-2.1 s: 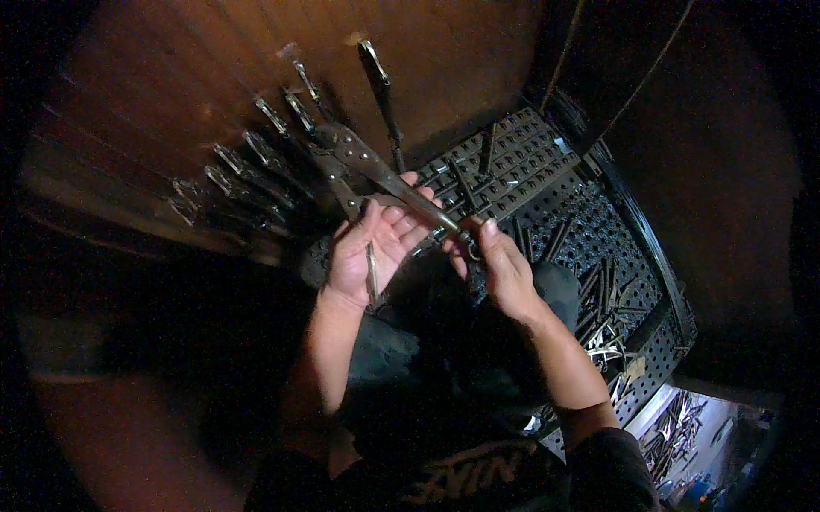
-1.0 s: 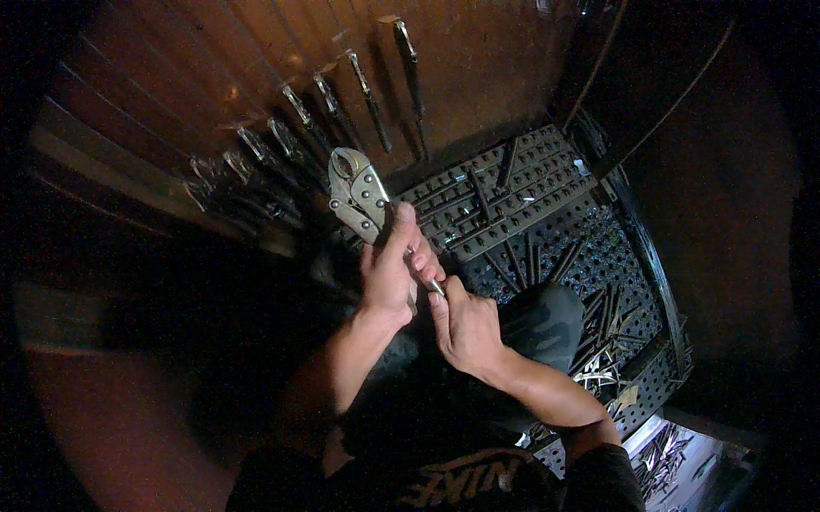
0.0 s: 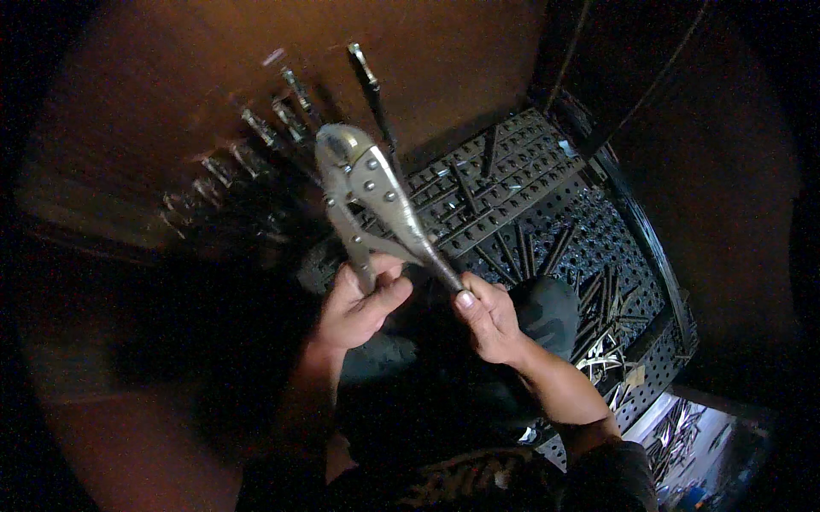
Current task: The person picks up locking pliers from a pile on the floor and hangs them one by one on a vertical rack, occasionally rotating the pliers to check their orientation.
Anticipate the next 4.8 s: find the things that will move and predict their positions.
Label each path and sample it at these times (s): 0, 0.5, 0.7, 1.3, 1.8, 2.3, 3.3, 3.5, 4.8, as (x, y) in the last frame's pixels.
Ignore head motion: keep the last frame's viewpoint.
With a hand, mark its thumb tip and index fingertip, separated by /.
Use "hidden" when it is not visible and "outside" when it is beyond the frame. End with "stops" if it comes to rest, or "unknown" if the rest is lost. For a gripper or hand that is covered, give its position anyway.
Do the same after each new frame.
silver locking pliers: (374, 205) (369, 221) (390, 211) (405, 193) (401, 176) (389, 151) (376, 164) (375, 159) (368, 154)
left hand: (402, 287)/(415, 262) (342, 182)/(347, 165) (372, 175)/(361, 160) (379, 145)/(377, 142) (373, 127)/(367, 127) (343, 86)/(323, 82) (316, 71)/(319, 68) (309, 74)/(303, 67) (334, 93)/(338, 85)
right hand: (457, 296)/(462, 308) (436, 293)/(456, 258) (394, 291)/(430, 213) (429, 262)/(435, 220) (409, 236)/(415, 197) (404, 214)/(386, 187) (394, 222)/(387, 206) (387, 217)/(383, 195) (375, 201)/(379, 148)

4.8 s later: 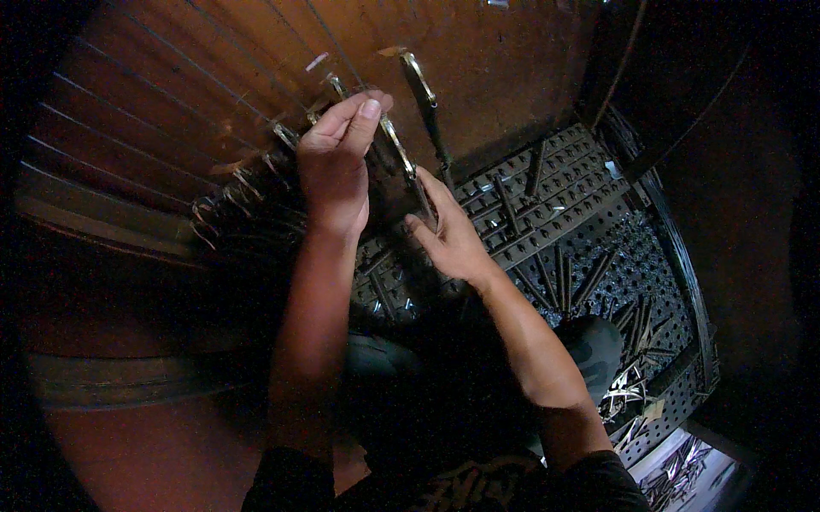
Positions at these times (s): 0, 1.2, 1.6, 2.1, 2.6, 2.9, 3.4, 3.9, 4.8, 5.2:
silver locking pliers: (407, 169) (385, 132) (429, 149) (510, 170) stops
left hand: (372, 105)/(376, 95) (400, 173)/(388, 153) (402, 153)/(392, 138) (403, 159)/(375, 137) (440, 289)/(445, 263) (439, 286)/(442, 267) (463, 260)/(470, 241) (460, 240)/(469, 228) (473, 265)/(474, 257) (463, 274)/(466, 264)
right hand: (413, 221)/(419, 165) (386, 195)/(389, 168) (417, 184)/(450, 162) (582, 385)/(582, 374) (488, 411)/(488, 409) (490, 417)/(488, 416) (495, 402)/(494, 400) (521, 420)/(527, 422) (572, 347)/(595, 343) (517, 438)/(509, 436)

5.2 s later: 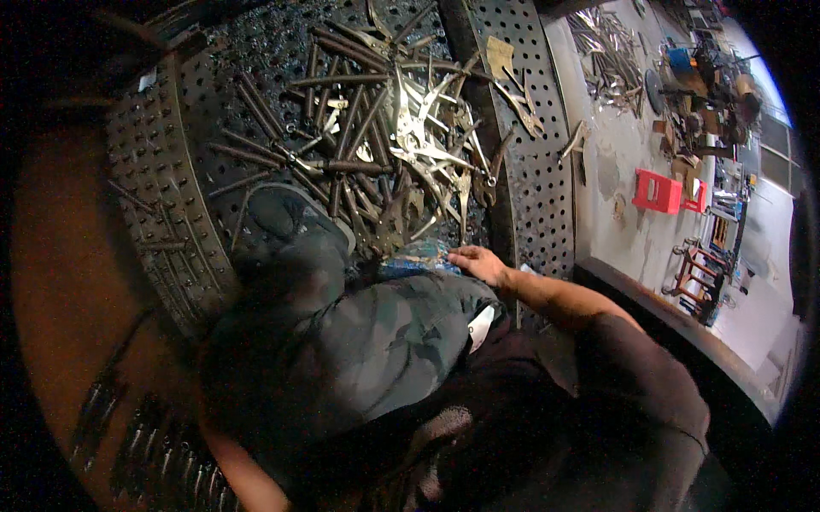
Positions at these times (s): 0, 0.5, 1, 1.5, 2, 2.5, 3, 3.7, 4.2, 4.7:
steel locking pliers: hidden hidden (393, 214) (424, 213) (305, 70) outside (164, 466) (151, 413) (163, 426) (170, 437)
left hand: (216, 363)/(212, 343) (226, 378)/(218, 357) (225, 380)/(215, 360) (219, 377)/(202, 356) (172, 392)/(127, 374) (173, 465)/(138, 488) (195, 439)/(165, 410) (172, 425)/(149, 392) (184, 425)/(159, 393) (194, 438)/(160, 399)
right hand: (450, 256)/(449, 254) (439, 255)/(446, 251) (388, 221)/(402, 217) (445, 209)/(451, 208) (334, 23)/(312, 51) outside (341, 145)/(334, 133) (292, 137)/(293, 133) (360, 102)/(392, 75) (337, 139)/(333, 120)

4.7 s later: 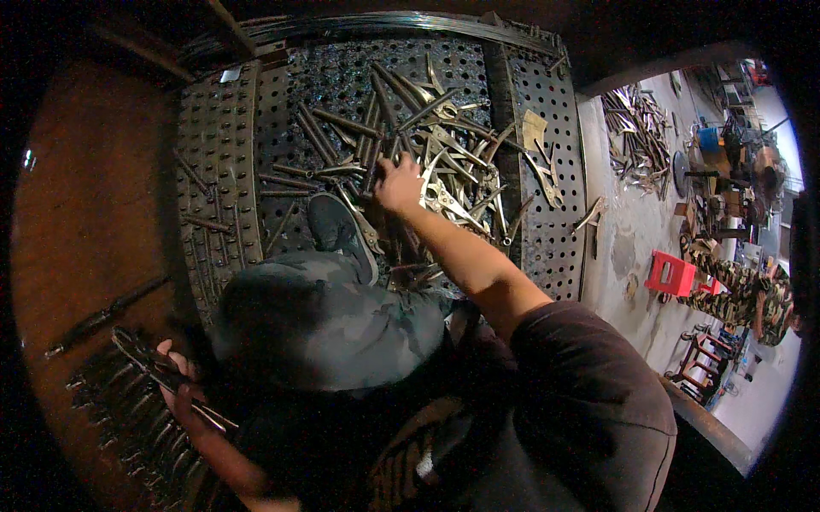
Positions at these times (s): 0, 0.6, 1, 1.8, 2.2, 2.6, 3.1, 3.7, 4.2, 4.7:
steel locking pliers: (164, 374) (154, 369) (155, 370) (159, 365) (161, 371) (161, 370) (162, 368) (163, 367) (177, 369) (181, 381)
tarnished locking pliers: hidden hidden hidden hidden (474, 232) (465, 240) (438, 218) (446, 219) (446, 219) hidden
left hand: (187, 381)/(167, 340) (173, 377)/(161, 332) (169, 374)/(160, 334) (171, 374)/(168, 336) (170, 376)/(167, 340) (174, 376)/(167, 340) (176, 377)/(171, 340) (176, 369)/(172, 336) (190, 377)/(186, 342) (193, 390)/(184, 355)
right hand: (383, 177)/(382, 160) (388, 203)/(390, 172) (460, 222)/(466, 209) (463, 189)/(471, 190) (473, 255)/(473, 248) (467, 266)/(467, 259) (428, 239)/(427, 240) (378, 306)/(386, 284) (311, 483)/(323, 466) (412, 221)/(418, 210)

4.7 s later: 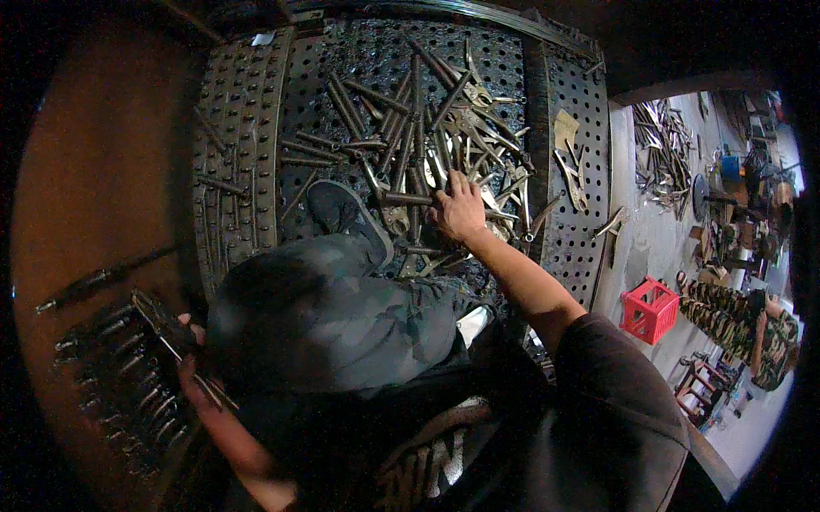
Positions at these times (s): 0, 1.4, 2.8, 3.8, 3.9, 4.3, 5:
steel locking pliers: (177, 343) (173, 358) (162, 462) (194, 488) (194, 486) (185, 459) (160, 420)
steel locking pliers: hidden (424, 166) (149, 436) (184, 474) (182, 474) (176, 449) (149, 408)
left hand: (189, 354)/(184, 317) (184, 372)/(179, 330) (152, 470)/(128, 402) (185, 493)/(193, 464) (184, 490)/(201, 469) (184, 451)/(201, 434) (179, 405)/(174, 380)
right hand: (436, 204)/(443, 194) (415, 181)/(410, 186) (229, 452)/(215, 416) (263, 456)/(257, 430) (271, 459)/(266, 433) (260, 443)/(258, 418) (236, 415)/(206, 384)

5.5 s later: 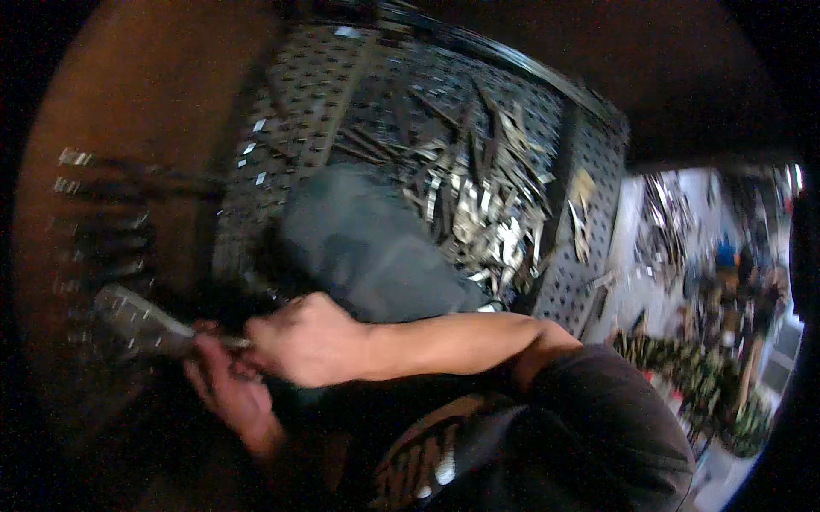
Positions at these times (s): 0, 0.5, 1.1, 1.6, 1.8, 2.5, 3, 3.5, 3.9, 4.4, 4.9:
steel locking pliers: (164, 339) (163, 399) (387, 197) (410, 246) (406, 274) hidden hidden hidden hidden hidden hidden
steel locking pliers: (160, 326) (159, 380) (395, 183) (414, 239) (409, 268) hidden hidden hidden hidden hidden hidden
steel locking pliers: hidden hidden hidden hidden hidden hidden (510, 241) (512, 242) (528, 255) (554, 211) (241, 344)
left hand: (197, 335)/(207, 324) (164, 426)/(156, 345) (159, 273)/(160, 231) (186, 300)/(186, 282) unknown
right hand: (258, 362)/(277, 347) (254, 405)/(260, 374) (397, 235)/(415, 210) (417, 273)/(432, 260) (426, 296)/(427, 279) (378, 276)/(380, 276) (503, 269)/(513, 261) (508, 259)/(508, 266) (534, 273)/(542, 278) (558, 247)/(555, 243) (409, 215)/(398, 180)

